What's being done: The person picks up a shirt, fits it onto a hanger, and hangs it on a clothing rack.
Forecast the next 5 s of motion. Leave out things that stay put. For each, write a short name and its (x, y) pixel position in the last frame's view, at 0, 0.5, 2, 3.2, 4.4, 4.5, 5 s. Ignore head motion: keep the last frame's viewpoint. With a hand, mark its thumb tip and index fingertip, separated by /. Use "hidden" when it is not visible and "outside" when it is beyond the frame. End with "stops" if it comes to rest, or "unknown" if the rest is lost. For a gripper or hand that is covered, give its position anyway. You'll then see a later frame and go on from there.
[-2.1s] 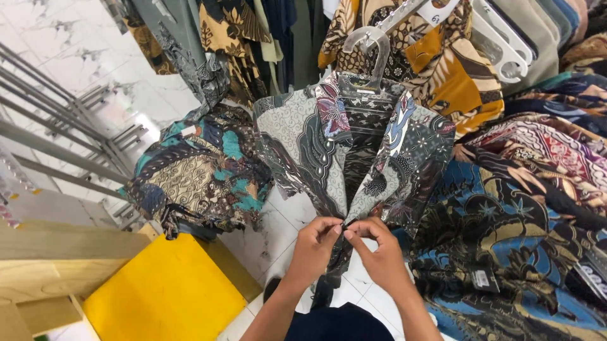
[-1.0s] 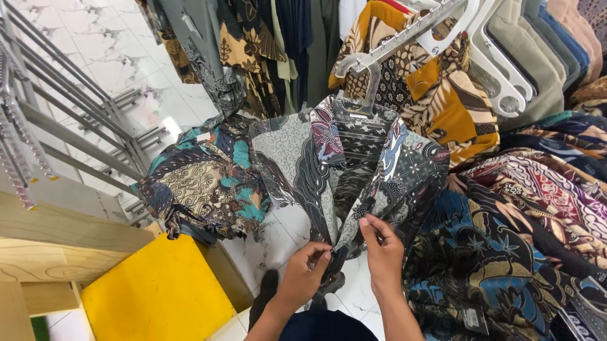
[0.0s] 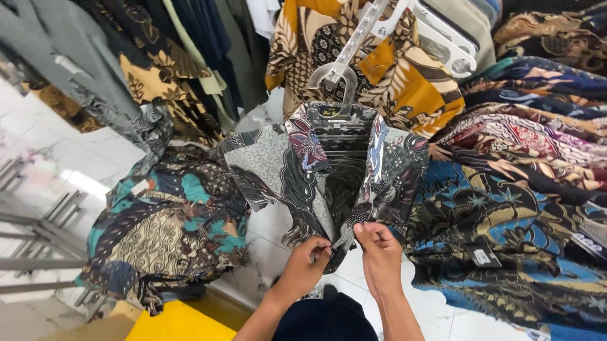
left hand: (330, 249)/(333, 247) (323, 249)/(318, 236) (318, 233)/(323, 224) (327, 222)/(330, 225) (323, 228)/(331, 223) (323, 226)/(330, 223) (329, 223)/(332, 227)
right hand: (359, 228)/(365, 228) (342, 241)/(353, 238) (333, 241)/(334, 247) (338, 235)/(336, 237) (331, 238)/(329, 230) (330, 236)/(329, 231) (339, 230)/(337, 226)

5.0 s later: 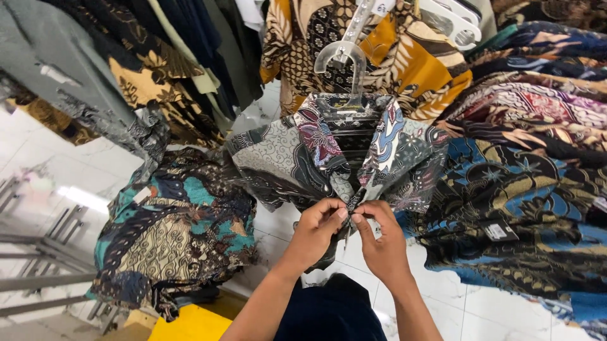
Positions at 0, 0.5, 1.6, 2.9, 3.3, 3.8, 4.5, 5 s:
grey patterned batik shirt with clear hanger: (341, 161) (345, 162) (341, 154) (340, 147) (341, 146) (338, 143) (338, 146) (333, 150)
left hand: (345, 211)/(348, 215) (369, 216)/(367, 206) (345, 173)/(343, 167) (358, 154)/(360, 161) (365, 152)/(369, 160) (365, 154)/(360, 161) (351, 148)/(352, 157) (324, 140)/(327, 141)
right hand: (356, 217)/(353, 213) (373, 211)/(380, 208) (389, 179)/(388, 184) (366, 171)/(363, 168) (370, 166)/(368, 160) (366, 167)/(364, 164) (359, 162)/(352, 164) (371, 161)/(376, 152)

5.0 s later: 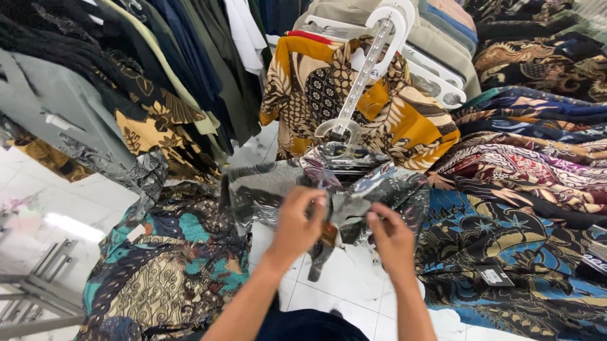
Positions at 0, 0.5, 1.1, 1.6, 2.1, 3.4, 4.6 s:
grey patterned batik shirt with clear hanger: (332, 197) (329, 193) (324, 198) (321, 200) (318, 208) (368, 234) (365, 230)
left hand: (326, 199)/(329, 198) (237, 147)/(243, 132) (217, 150)/(225, 146) (209, 159)/(211, 154) (312, 273)/(316, 269) (406, 287)/(416, 290) (374, 325)/(364, 331)
right hand: (371, 215)/(374, 204) (408, 211)/(410, 209) (440, 216)/(437, 210) (431, 232)/(432, 233) (402, 276)/(415, 267) (454, 288)/(461, 313) (463, 259)/(456, 276)

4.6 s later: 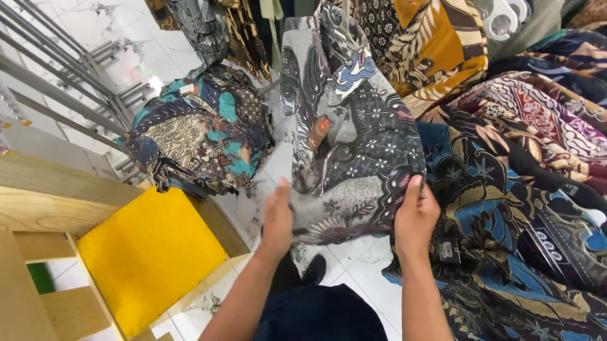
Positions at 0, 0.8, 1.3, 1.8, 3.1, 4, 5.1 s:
grey patterned batik shirt with clear hanger: (349, 142) (361, 143) (349, 157) (337, 169) (317, 193) (329, 162) (356, 154)
left hand: (286, 175)/(283, 189) (306, 184)/(310, 207) (312, 205)/(312, 206) (296, 248)/(289, 247) (242, 267)/(253, 256) (281, 230)/(276, 242) (310, 206)/(313, 230)
right hand: (409, 184)/(395, 200) (415, 197)/(404, 216) (397, 225)/(385, 227) (349, 249)/(343, 273) (326, 310)/(306, 337) (354, 245)/(355, 270) (401, 212)/(398, 237)

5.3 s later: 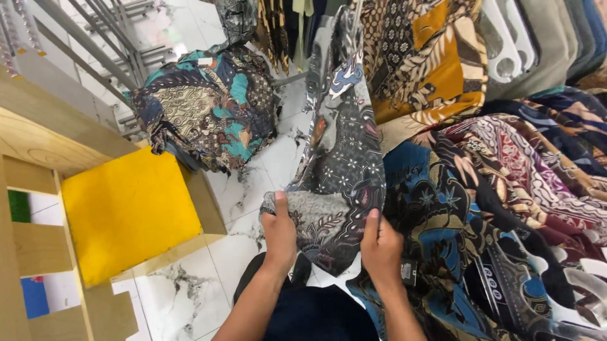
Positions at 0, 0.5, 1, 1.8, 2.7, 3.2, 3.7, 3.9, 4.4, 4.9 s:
grey patterned batik shirt with clear hanger: (340, 152) (348, 140) (352, 127) (332, 63) (327, 79) (301, 73) (297, 68) (301, 68) (297, 59) (292, 43)
left hand: (281, 192)/(274, 225) (299, 189)/(300, 199) (296, 165)/(291, 198) (242, 107)/(246, 104) (290, 12)/(283, 16) (252, 14)/(247, 27) (233, 14)/(242, 22) (236, 15)/(241, 36) (234, 19)/(244, 41) outside
right hand: (373, 214)/(365, 236) (388, 191)/(378, 206) (399, 179)/(391, 201) (274, 110)/(271, 108) (290, 47)/(285, 65) (270, 57)/(269, 69) (268, 89)/(263, 94) (262, 91)/(260, 100) (265, 89)/(248, 97) (247, 87)/(234, 100)

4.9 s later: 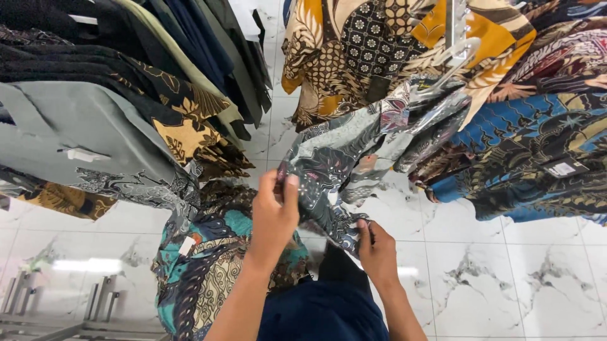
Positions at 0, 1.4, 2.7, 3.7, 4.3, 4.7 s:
grey patterned batik shirt with clear hanger: (356, 152) (353, 176) (393, 191) (395, 189) (404, 187) (389, 186)
left hand: (296, 181)/(295, 181) (309, 218)/(304, 249) (415, 267)/(423, 301) (421, 277)/(435, 304) (413, 275)/(427, 293) (401, 282)/(363, 277)
right hand: (364, 222)/(369, 243) (392, 227)/(385, 248) (451, 224)/(431, 231) (465, 233)/(456, 242) (455, 250)/(435, 254) (457, 226)/(452, 220)

